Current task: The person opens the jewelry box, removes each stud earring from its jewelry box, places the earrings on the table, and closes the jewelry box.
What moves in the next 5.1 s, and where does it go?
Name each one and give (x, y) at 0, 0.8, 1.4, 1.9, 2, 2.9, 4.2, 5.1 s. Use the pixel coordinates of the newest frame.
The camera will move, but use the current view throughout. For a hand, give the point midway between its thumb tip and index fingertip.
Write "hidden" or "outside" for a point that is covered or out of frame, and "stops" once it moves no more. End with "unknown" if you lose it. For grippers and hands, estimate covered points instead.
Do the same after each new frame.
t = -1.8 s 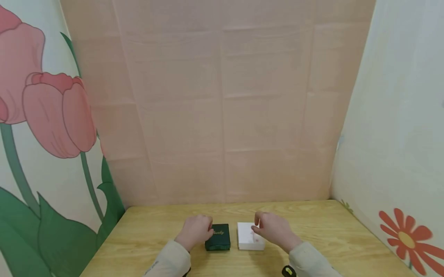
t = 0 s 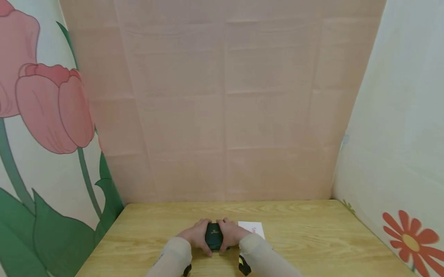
dark green jewelry box base: (215, 247) (222, 232) (231, 224) (233, 227) (232, 227) (240, 231) (237, 223) (236, 221)
dark green lid with gold lettering: (214, 234) (222, 218) (234, 210) (235, 214) (235, 214) (237, 220) (248, 202) (280, 215)
left hand: (220, 238) (226, 220) (235, 214) (237, 220) (238, 220) (241, 225) stops
right hand: (226, 238) (231, 220) (241, 212) (242, 216) (240, 217) (234, 228) (243, 206) (279, 213)

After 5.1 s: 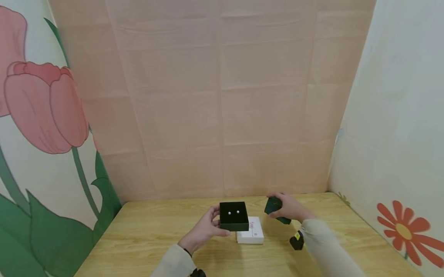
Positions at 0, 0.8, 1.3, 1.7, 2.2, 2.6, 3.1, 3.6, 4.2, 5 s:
dark green jewelry box base: (234, 216) (235, 217) (235, 217) (233, 217) (231, 219) (228, 230) (224, 245) (223, 248) stops
dark green lid with gold lettering: (277, 209) (277, 224) (277, 226) stops
left hand: (236, 220) (236, 220) (236, 219) (235, 220) (233, 221) (228, 232) (223, 246) (223, 249) (223, 246) (221, 253)
right hand: (276, 207) (277, 223) (277, 225) (276, 219) (274, 209) (273, 211) (273, 213) (272, 213) stops

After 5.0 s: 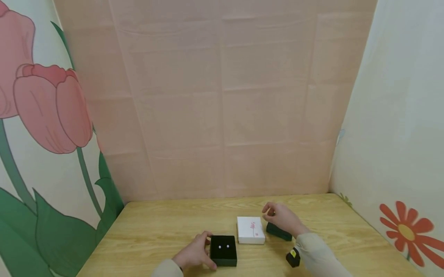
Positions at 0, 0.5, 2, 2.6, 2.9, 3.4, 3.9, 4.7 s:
pearl stud earring: (228, 246) (228, 246) (228, 247) (228, 247) (229, 247) (228, 247) (229, 246) (236, 235)
right hand: (271, 216) (264, 218) (236, 247) (236, 249) (236, 249) (236, 248) (236, 247) (244, 236)

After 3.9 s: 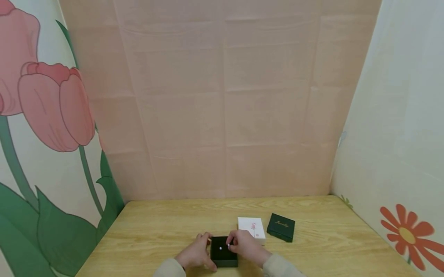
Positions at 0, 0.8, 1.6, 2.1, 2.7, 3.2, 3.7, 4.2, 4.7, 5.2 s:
pearl stud earring: (229, 246) (237, 235) (243, 257) stops
right hand: (236, 247) (244, 237) (252, 257) (252, 260) (251, 259) (251, 259) (249, 250) (234, 233) (226, 240) (226, 248)

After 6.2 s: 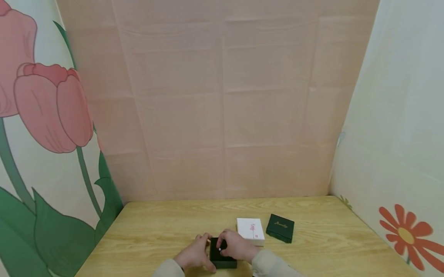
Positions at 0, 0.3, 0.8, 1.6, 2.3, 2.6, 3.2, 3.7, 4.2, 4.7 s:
pearl stud earring: (220, 249) (220, 249) (220, 249) (224, 230) (244, 234) (246, 243) (246, 258) stops
right hand: (228, 251) (228, 252) (228, 251) (232, 232) (251, 236) (254, 245) (258, 259) stops

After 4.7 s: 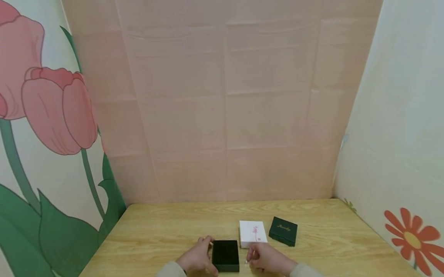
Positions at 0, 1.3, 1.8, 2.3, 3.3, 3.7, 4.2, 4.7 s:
dark green jewelry box base: (225, 255) (226, 256) (225, 236) (228, 229) (229, 229) (228, 230) (230, 230) (232, 233)
dark green lid with gold lettering: (283, 231) (283, 231) (283, 231) (283, 231) (282, 231) (281, 231) (265, 208) (235, 211)
left hand: (226, 258) (226, 257) (225, 237) (227, 230) (227, 230) (227, 230) (228, 231) (231, 230)
right hand: (258, 264) (257, 258) (258, 258) (258, 252) (288, 227) (289, 230) (272, 208) (241, 213)

